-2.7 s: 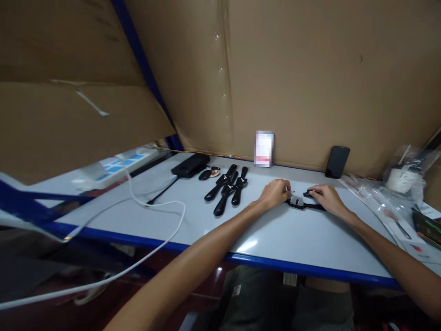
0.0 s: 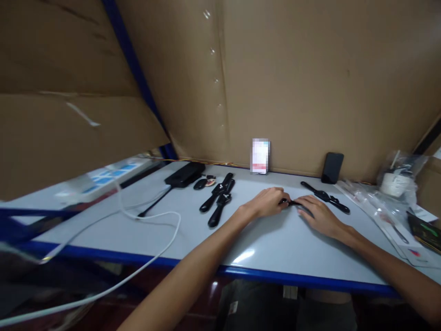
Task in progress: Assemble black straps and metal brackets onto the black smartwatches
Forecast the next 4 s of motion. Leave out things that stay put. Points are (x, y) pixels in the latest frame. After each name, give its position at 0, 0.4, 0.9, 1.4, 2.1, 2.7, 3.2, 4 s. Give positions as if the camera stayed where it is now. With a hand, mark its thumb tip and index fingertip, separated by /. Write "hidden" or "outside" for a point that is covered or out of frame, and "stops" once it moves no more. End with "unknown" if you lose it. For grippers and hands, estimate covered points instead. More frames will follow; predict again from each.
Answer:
black smartwatch with strap: (287, 201) (278, 203) (282, 205) (277, 208) (287, 204) (287, 204) (287, 204) (291, 204)
left hand: (284, 203)/(291, 202) (283, 200)/(279, 201) (282, 203)/(278, 205) unknown
right hand: (298, 211)/(290, 203) (296, 219)/(287, 215) (296, 220)/(287, 215) (295, 220)/(286, 212) (307, 208)/(297, 206) stops

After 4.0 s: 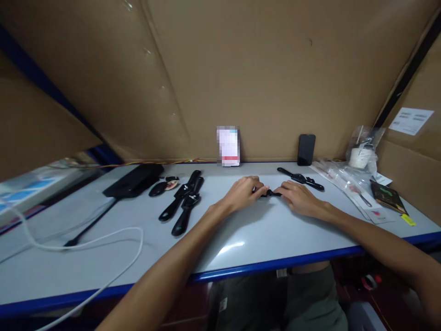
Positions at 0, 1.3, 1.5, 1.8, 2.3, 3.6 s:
left hand: (268, 187)/(264, 196) (267, 184)/(261, 196) (267, 183)/(263, 194) (266, 184)/(260, 195) (269, 184)/(267, 193) (265, 187)/(265, 187)

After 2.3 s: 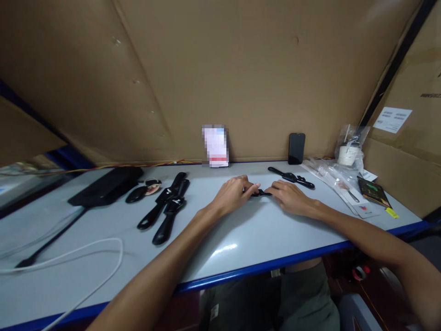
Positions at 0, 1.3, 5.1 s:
black smartwatch with strap: (258, 192) (257, 193) (267, 180)
left hand: (259, 184)/(258, 193) (255, 188)/(255, 187) (190, 247)/(196, 223)

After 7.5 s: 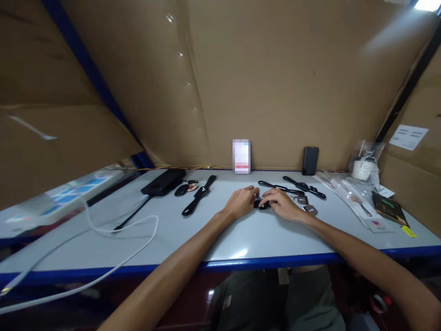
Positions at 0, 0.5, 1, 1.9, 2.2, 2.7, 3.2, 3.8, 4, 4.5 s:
right hand: (274, 201)/(262, 206) (274, 200)/(261, 206) (273, 200)/(261, 205) (260, 207)/(257, 202) (263, 207)/(258, 210) (261, 204)/(257, 204) (262, 200)/(258, 199) (261, 202)/(258, 204) (267, 198)/(260, 198) (265, 204)/(262, 205)

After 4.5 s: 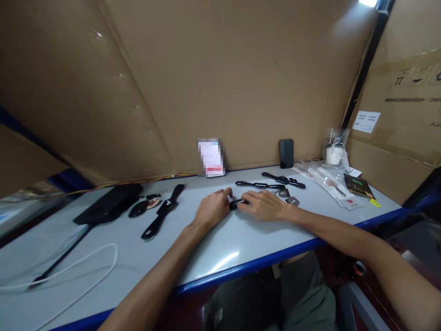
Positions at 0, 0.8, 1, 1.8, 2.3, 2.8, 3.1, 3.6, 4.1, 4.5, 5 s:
black smartwatch with strap: (235, 204) (261, 191) (260, 189) (252, 189) stops
black smartwatch with strap: (165, 209) (165, 209) (165, 209) (167, 208) (211, 208) (230, 210) (229, 212) (226, 213) (225, 215) (226, 215) (230, 213)
left hand: (223, 201)/(231, 196) (241, 184)/(246, 181) (238, 183)/(243, 180) (171, 211)/(170, 207) (208, 216)/(210, 211) (228, 218)/(232, 207) (223, 217)/(229, 215) (220, 219)/(228, 217) (221, 219)/(229, 217) (222, 219)/(229, 218) (221, 220)/(229, 211)
right hand: (245, 204)/(242, 206) (278, 173)/(276, 174) (283, 177)/(277, 176) (264, 179)/(260, 179) (270, 174)/(265, 173) (246, 195)/(240, 196) (243, 208)/(236, 211) (242, 211)/(234, 212) (234, 211)/(234, 210) (234, 212)/(230, 208) (237, 198)/(233, 204)

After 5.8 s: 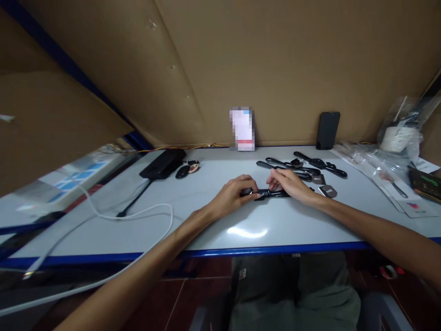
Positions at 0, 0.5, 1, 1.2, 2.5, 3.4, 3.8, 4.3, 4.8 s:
left hand: (261, 194)/(258, 197) (251, 190)/(256, 192) stops
right hand: (269, 169)/(268, 184) (269, 186)/(264, 181) (271, 191)/(265, 195) (272, 189)/(256, 180) (266, 197)/(251, 193) (266, 202)/(258, 198) (267, 203)/(257, 199) (268, 203)/(258, 202) (268, 203)/(257, 204)

